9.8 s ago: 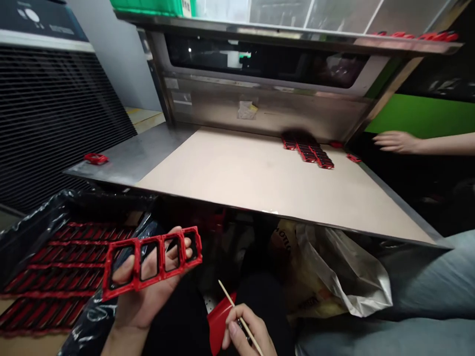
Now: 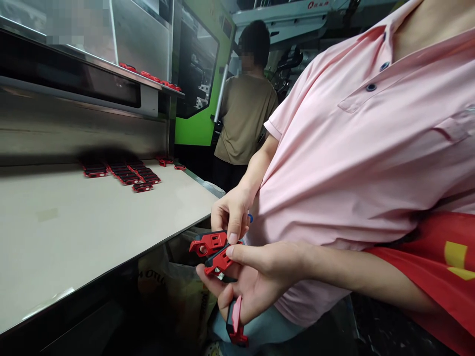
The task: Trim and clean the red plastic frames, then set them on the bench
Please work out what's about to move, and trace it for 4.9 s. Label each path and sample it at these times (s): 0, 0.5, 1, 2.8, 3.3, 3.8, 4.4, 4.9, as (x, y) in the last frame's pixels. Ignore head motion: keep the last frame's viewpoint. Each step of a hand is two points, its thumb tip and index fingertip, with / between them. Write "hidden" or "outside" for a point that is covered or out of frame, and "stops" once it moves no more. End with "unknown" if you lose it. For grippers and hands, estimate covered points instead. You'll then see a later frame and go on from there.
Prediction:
right hand: (224, 258)/(224, 277) (229, 257)/(215, 259) unknown

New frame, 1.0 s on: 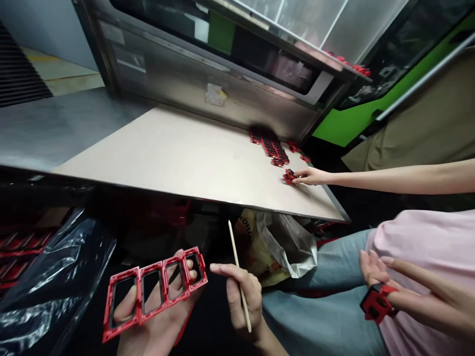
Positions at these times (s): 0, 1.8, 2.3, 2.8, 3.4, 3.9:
wooden stick: (240, 276) hidden hidden hidden (245, 259) (238, 264)
row of red plastic frames: (156, 290) (184, 168) (188, 171) (177, 163) stops
red and black plastic frame: hidden hidden hidden (211, 196) (226, 265) (221, 278)
left hand: (146, 275)/(175, 251) (189, 156)/(183, 149) (186, 182)/(199, 167) (214, 206)/(220, 188) (234, 293)/(227, 253) (225, 286)/(217, 297)

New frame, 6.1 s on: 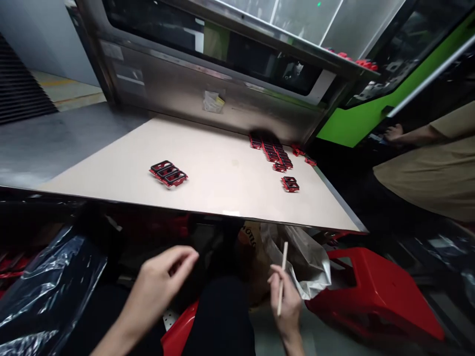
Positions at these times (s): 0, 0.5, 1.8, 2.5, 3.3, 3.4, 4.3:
wooden stick: (282, 279) (232, 293) (218, 306) (217, 310) (217, 313) (218, 312) (221, 304)
red and black plastic frame: hidden hidden (186, 313) (189, 314) (193, 312) (192, 311) (199, 307)
left hand: (196, 256)/(195, 262) (181, 187)/(176, 188) (184, 323)/(178, 350) (184, 329)/outside unknown
right hand: (276, 277)/(271, 269) (228, 301)/(217, 296) (205, 312)/(194, 310) (204, 315)/(193, 318) (206, 315)/(198, 328) (206, 314)/(198, 329) (208, 303)/(204, 322)

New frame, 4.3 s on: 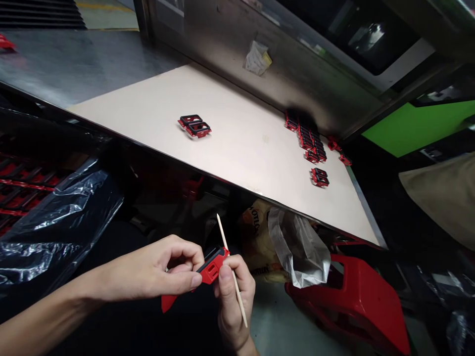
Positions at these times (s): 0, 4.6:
wooden stick: (232, 271) (210, 267)
row of red plastic frames: (194, 127) (166, 235)
left hand: (208, 278)/(184, 286) (166, 230)/(155, 223)
right hand: (221, 266)/(213, 281) (199, 268)/(187, 279)

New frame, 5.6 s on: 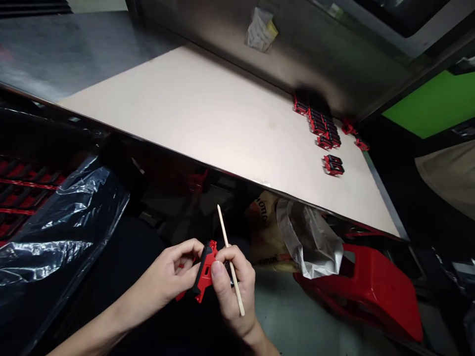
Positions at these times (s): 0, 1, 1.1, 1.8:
wooden stick: (231, 260) (229, 261) (229, 261) (339, 265)
left hand: (211, 269)/(203, 272) (205, 258)/(204, 291) (204, 257)/(203, 291) (197, 258)/(192, 286)
right hand: (212, 264)/(212, 274) (216, 263)/(217, 278) (218, 263)/(217, 278) (329, 252)/(320, 257)

